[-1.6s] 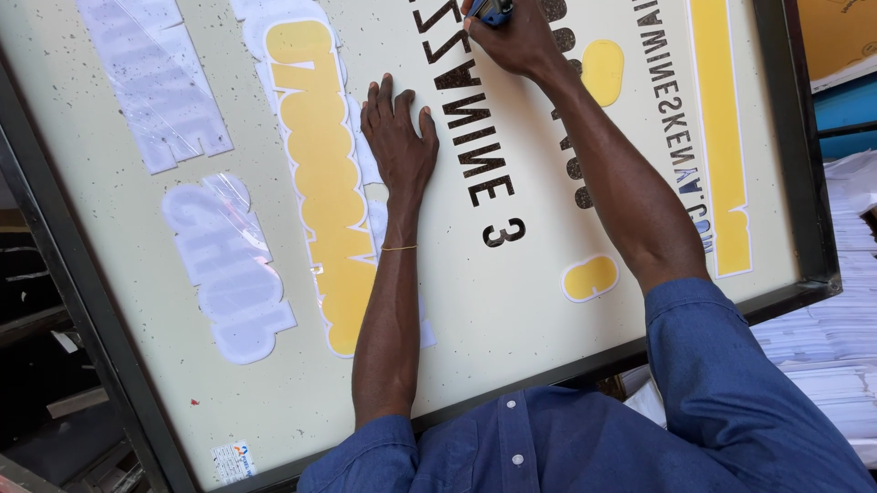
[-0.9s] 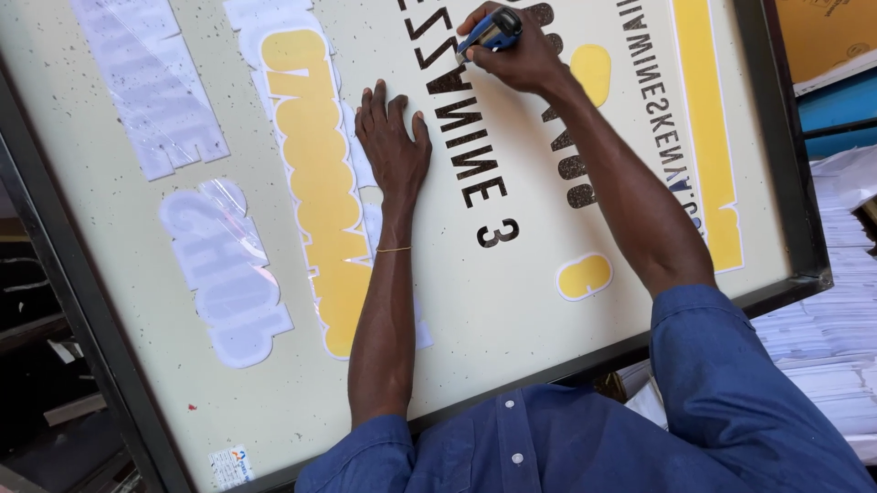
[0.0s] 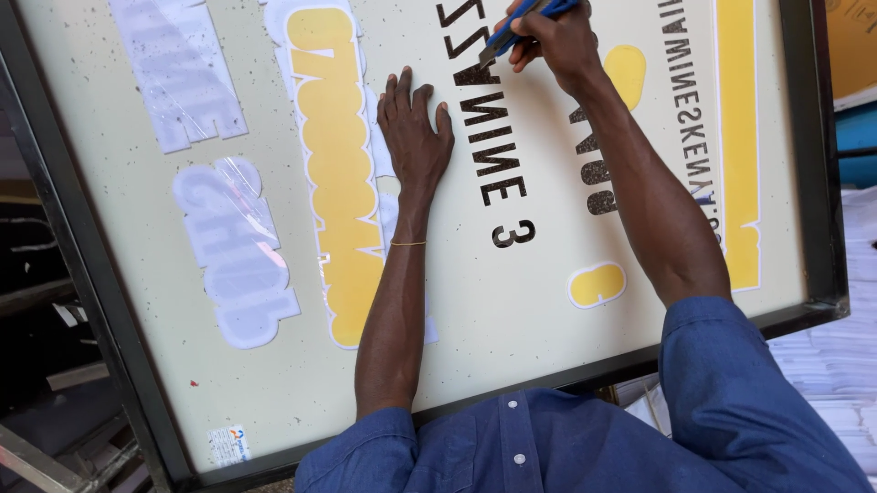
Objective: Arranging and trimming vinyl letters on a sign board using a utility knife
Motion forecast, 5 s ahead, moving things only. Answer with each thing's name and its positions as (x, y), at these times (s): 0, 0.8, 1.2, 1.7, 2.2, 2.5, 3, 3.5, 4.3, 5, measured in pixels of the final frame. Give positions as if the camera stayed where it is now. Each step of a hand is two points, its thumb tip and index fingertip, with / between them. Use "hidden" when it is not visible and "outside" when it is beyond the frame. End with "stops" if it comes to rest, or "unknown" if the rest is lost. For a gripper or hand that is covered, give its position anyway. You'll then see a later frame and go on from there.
blue utility knife: (521, 23) (578, 63) (512, 39) (520, 31) (524, 31) (524, 37) (505, 72) (519, 50) (645, 188) (644, 181)
left hand: (440, 105)/(432, 90) (439, 109)/(432, 91) (441, 105)/(432, 88) (440, 105)/(434, 91) (440, 106)/(433, 90) (441, 106)/(433, 90) (442, 106)/(435, 92) (441, 105)/(434, 91) (500, 102)/(473, 52) (550, 287)/(554, 230)
right hand: (519, 24)/(510, 18) (541, 78)/(551, 56) (499, 61)/(495, 54) (502, 60)/(501, 53) (502, 52)/(506, 45) (499, 61)/(499, 50) (499, 92)/(492, 87) (503, 65)/(521, 61) (608, 193)/(625, 180) (623, 178)/(623, 169)

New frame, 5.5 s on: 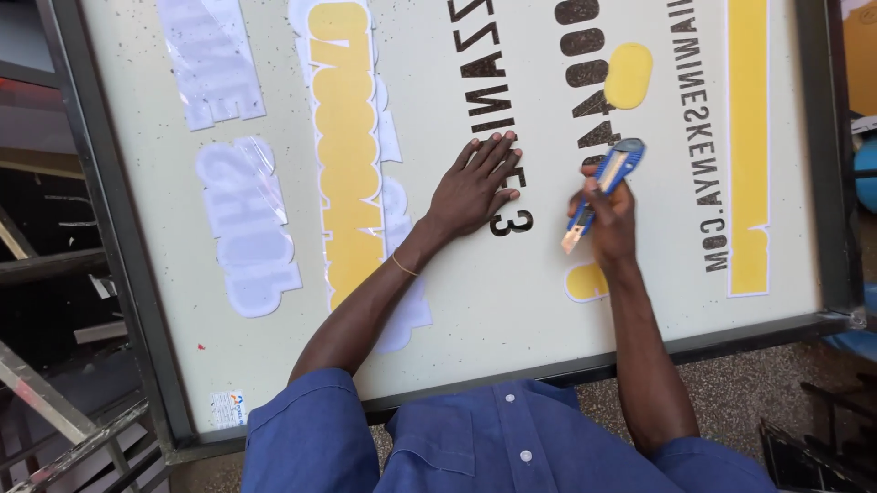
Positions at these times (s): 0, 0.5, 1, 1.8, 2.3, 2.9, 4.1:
blue utility knife: (604, 189) (551, 128) (549, 14) (545, 14) (565, 10) (572, 15) (570, 46)
left hand: (521, 193)/(522, 151) (504, 145)/(515, 110) outside outside outside outside (536, 209)/(523, 157)
right hand: (590, 179)/(584, 170) (542, 117)/(538, 108) outside outside outside outside (577, 26)/(559, 20)

